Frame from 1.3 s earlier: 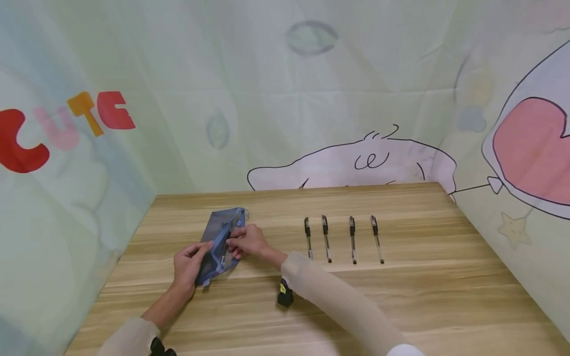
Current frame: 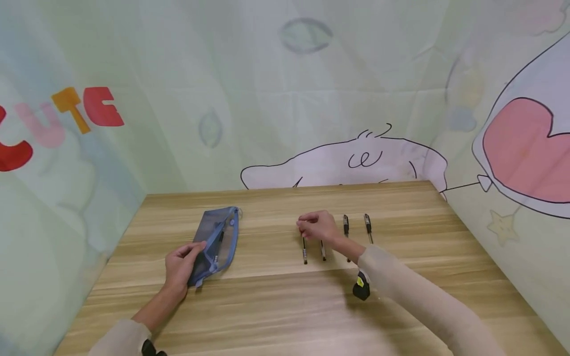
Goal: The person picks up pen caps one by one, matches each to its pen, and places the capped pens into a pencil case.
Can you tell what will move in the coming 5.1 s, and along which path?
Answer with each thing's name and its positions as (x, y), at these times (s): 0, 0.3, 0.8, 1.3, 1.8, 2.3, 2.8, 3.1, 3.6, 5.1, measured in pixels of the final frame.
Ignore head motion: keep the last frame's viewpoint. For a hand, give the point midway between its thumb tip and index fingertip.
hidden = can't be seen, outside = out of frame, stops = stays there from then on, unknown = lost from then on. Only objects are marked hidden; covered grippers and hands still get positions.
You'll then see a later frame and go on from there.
black capped gel pen: (304, 242) (304, 242) (302, 240) (302, 239) (295, 237) (274, 237) (249, 234) (240, 232) (223, 243) hidden
right hand: (288, 222) (295, 226) (290, 234) (290, 232) (284, 224) (266, 224) (244, 223) (235, 223) (216, 234) (292, 225)

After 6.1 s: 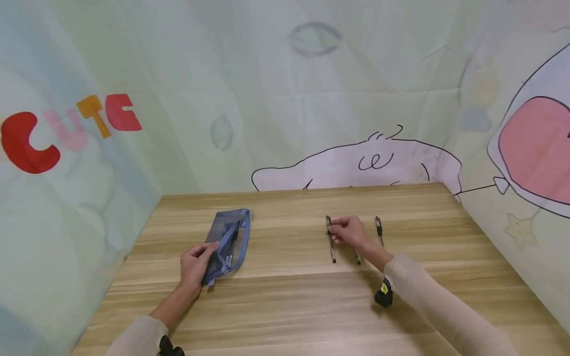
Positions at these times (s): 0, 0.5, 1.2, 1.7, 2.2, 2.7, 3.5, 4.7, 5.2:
black capped gel pen: (331, 239) (329, 240) (322, 239) (297, 237) (277, 236) (276, 238) (269, 239) (239, 244) (231, 243)
right hand: (318, 225) (314, 229) (308, 228) (287, 226) (268, 227) (267, 227) (261, 228) (232, 234) (224, 238)

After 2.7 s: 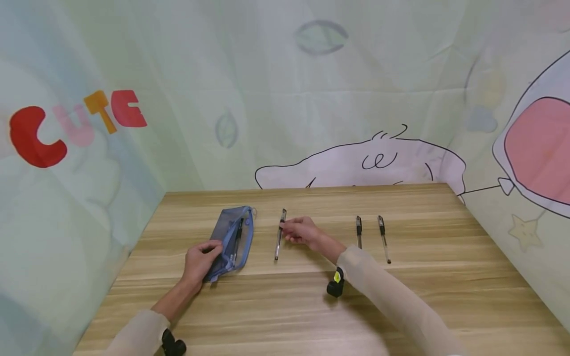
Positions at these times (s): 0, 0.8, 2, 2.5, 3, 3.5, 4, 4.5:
black capped gel pen: (280, 235) (273, 236) (243, 241) (235, 241) (234, 242) (233, 241) hidden hidden
right hand: (270, 225) (264, 226) (235, 231) (227, 235) (226, 236) (222, 238) (238, 236) (313, 221)

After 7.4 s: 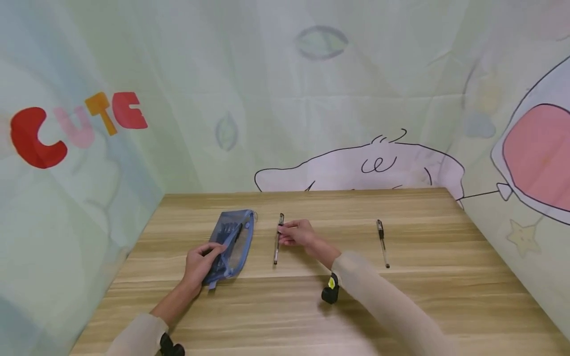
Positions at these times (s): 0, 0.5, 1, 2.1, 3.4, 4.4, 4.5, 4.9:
black capped gel pen: (278, 239) (248, 241) (237, 240) (233, 246) hidden hidden hidden hidden
right hand: (269, 228) (241, 227) (231, 229) (226, 238) (288, 233) (366, 228) (370, 229) (374, 231)

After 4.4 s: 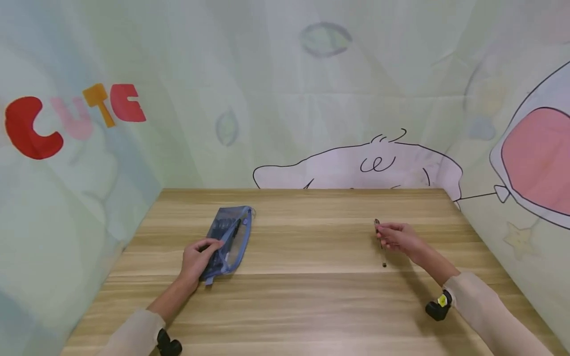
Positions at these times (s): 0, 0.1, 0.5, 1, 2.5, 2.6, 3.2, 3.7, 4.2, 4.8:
black capped gel pen: (380, 243) (380, 243) (380, 243) (380, 243) (310, 231) (299, 231) (250, 233) (238, 239) (233, 242) hidden
right hand: (364, 227) (368, 228) (371, 230) (363, 233) (302, 220) (292, 220) (245, 223) (234, 228) (230, 233) (254, 236)

